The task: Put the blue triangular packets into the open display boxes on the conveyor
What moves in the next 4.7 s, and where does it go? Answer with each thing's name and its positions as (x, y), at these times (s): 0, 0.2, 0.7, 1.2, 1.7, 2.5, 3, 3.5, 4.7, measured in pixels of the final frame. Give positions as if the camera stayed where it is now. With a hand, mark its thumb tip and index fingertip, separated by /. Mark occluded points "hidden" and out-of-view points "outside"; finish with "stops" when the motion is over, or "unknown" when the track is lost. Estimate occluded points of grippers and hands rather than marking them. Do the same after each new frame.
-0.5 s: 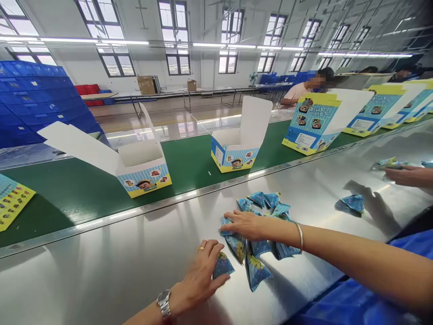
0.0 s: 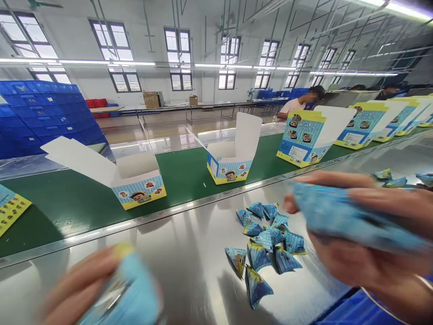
blue triangular packet: (219, 244) (228, 234) (252, 204) (300, 198) (336, 180) hidden hidden hidden hidden
blue triangular packet: (348, 217) (323, 215) (273, 210) (281, 224) (339, 191) hidden hidden hidden hidden
blue triangular packet: hidden hidden hidden hidden (281, 241) (284, 186) (294, 203) (310, 177) (343, 184)
blue triangular packet: hidden hidden hidden hidden hidden (308, 201) (326, 198) (337, 184) (358, 189)

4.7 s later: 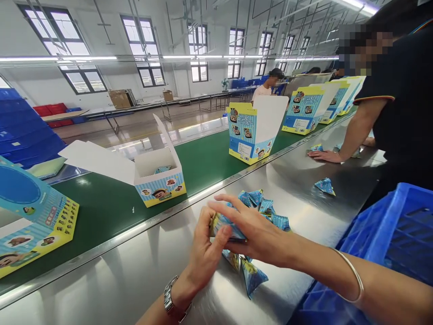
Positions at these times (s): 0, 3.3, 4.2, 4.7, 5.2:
blue and yellow display box: (252, 134) (260, 142) stops
blue triangular packet: hidden (275, 216) (289, 175) (306, 159) (325, 139)
blue triangular packet: hidden (268, 183) (288, 163) (312, 155) (352, 143)
left hand: (226, 223)/(224, 218) (280, 224)/(279, 211) (290, 180)/(285, 175) unknown
right hand: (222, 239)/(205, 205) (253, 144)/(241, 145) (286, 163)/(280, 164) unknown

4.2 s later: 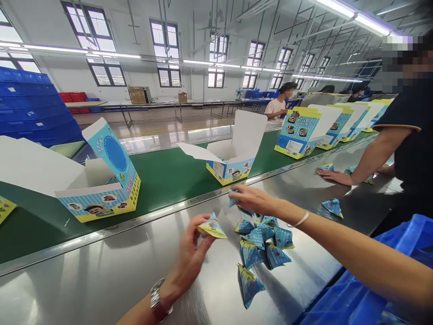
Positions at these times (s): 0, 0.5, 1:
blue triangular packet: (212, 227) (228, 212) (249, 193)
blue triangular packet: (239, 200) (257, 202) (291, 204)

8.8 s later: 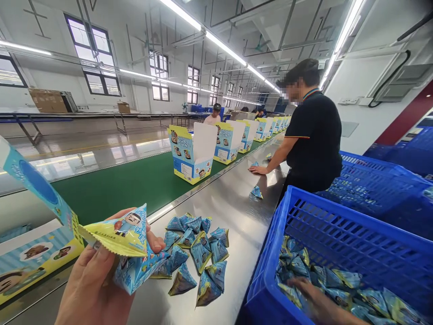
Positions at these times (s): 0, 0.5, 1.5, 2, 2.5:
pair of blue triangular packets: (129, 248) (150, 227) (172, 206) (193, 152) (176, 171)
handful of blue triangular packets: hidden (321, 201) (213, 212) hidden hidden
blue and yellow display box: (191, 158) (191, 158) (191, 158) (191, 158) (184, 174)

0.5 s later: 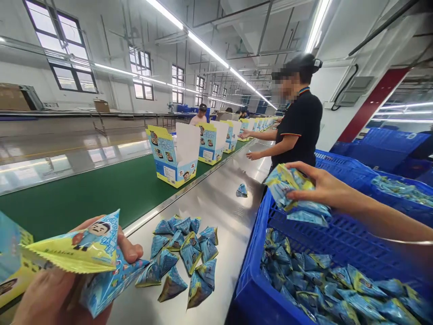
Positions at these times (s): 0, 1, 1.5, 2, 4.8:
pair of blue triangular packets: (123, 242) (147, 217) (175, 154) (155, 176) (155, 176)
handful of blue triangular packets: (295, 194) (201, 213) hidden hidden hidden
blue and yellow display box: (174, 161) (174, 161) (174, 161) (170, 175) (160, 183)
right hand: (281, 192)/(277, 170) (200, 202)/(200, 204) (200, 203)/(197, 199) (197, 207)/(194, 204) unknown

